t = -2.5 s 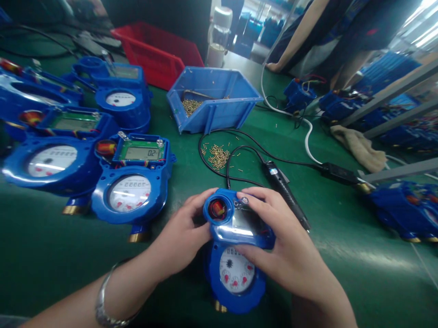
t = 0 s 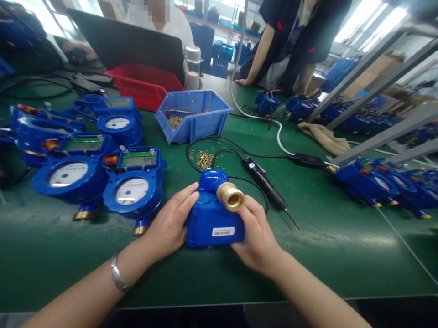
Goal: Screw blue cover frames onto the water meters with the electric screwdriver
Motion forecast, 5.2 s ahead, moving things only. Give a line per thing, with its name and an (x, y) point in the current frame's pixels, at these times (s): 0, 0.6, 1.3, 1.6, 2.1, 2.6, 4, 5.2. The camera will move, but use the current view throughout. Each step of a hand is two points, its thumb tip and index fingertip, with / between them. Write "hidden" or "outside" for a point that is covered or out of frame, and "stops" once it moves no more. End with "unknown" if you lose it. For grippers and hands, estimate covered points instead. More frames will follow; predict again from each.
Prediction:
blue water meter with cover frame: (215, 211) (215, 221) (203, 207) (204, 209) (202, 204) (203, 203) (201, 205) (197, 203)
left hand: (191, 216)/(198, 194) (206, 221)/(213, 214) (198, 205)/(206, 208) (196, 204)/(203, 206) (194, 200)/(200, 201) (194, 199)/(201, 198) (194, 201)/(199, 203) (196, 202)/(200, 204)
right hand: (238, 232)/(233, 202) (247, 238)/(236, 226) (197, 209)/(198, 212) (216, 191)/(196, 188) (224, 166)/(224, 168) (220, 199)/(220, 199) (233, 225)/(229, 229) (194, 225)/(189, 232)

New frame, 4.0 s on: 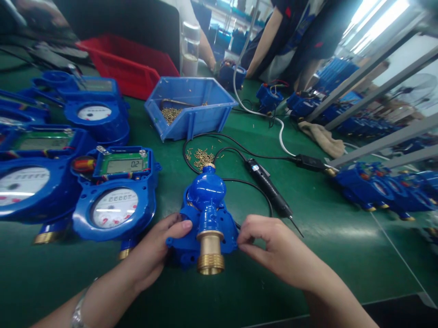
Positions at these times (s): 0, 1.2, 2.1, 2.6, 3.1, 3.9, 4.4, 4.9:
blue water meter with cover frame: (205, 220) (200, 220) (204, 221) (208, 223) (211, 227) stops
black electric screwdriver: (268, 188) (268, 188) (268, 188) (299, 172) (300, 168) (301, 159) (300, 162) hidden
left hand: (197, 218)/(201, 217) (201, 221)/(202, 217) (202, 223)/(204, 215) (202, 224)/(204, 213) (201, 225)/(204, 217) (203, 223)/(200, 213) (204, 225)/(203, 212) (205, 228)/(206, 218)
right hand: (243, 246)/(240, 252) (205, 268)/(199, 279) (262, 183)/(262, 172) (288, 165)/(296, 154) unknown

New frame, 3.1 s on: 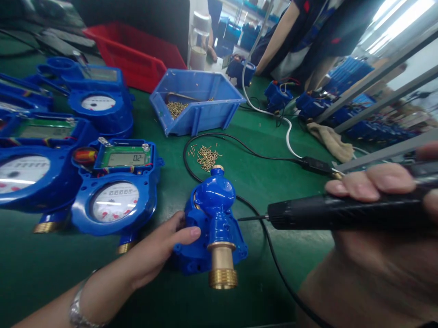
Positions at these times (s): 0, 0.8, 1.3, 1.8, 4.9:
blue water meter with cover frame: (212, 228) (213, 228) (213, 227) (212, 230) (227, 232)
black electric screwdriver: (307, 172) (309, 161) (307, 166) hidden hidden
left hand: (202, 225)/(205, 216) (204, 223)/(201, 212) (206, 225)/(204, 211) (206, 229)/(207, 217) (226, 238)/(221, 221)

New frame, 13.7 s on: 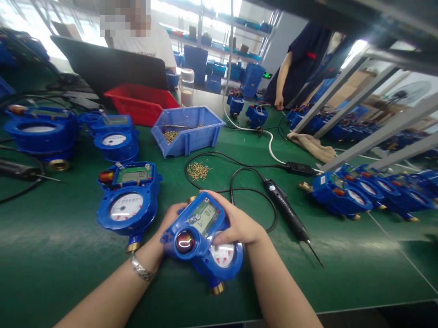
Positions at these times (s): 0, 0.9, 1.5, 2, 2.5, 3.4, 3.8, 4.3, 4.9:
blue water meter with cover frame: (205, 239) (200, 242) (206, 229) stops
right hand: (214, 250)/(203, 191) (209, 249)/(198, 190) (208, 221)/(221, 185) (226, 261)/(226, 231) (308, 229)/(282, 210) (251, 230)/(240, 222) (198, 258)/(223, 224) (204, 247)/(218, 225) (223, 253)/(231, 224)

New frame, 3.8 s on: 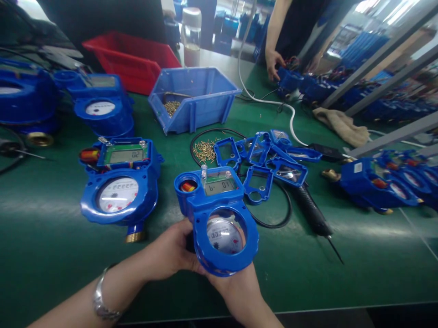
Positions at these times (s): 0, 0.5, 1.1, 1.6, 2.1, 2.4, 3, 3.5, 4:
blue water meter with cover frame: (219, 221) (219, 224) (218, 222) (230, 218) (245, 221) (231, 230) (227, 229) (238, 244) (221, 249)
left hand: (216, 276)/(225, 228) (222, 267)/(220, 224) (222, 264)/(215, 228) (207, 227)/(199, 211) (224, 207)/(219, 199) (224, 212)/(210, 199) (223, 208)/(209, 200) (208, 207)/(206, 196) (104, 193)/(54, 169)
right hand: (207, 255)/(236, 216) (213, 241)/(230, 217) (237, 254)/(245, 218) (231, 214)/(248, 175) (267, 218)/(255, 194) (253, 226)/(239, 204) (247, 226)/(234, 205) (260, 231)/(240, 224) (229, 246)/(230, 223)

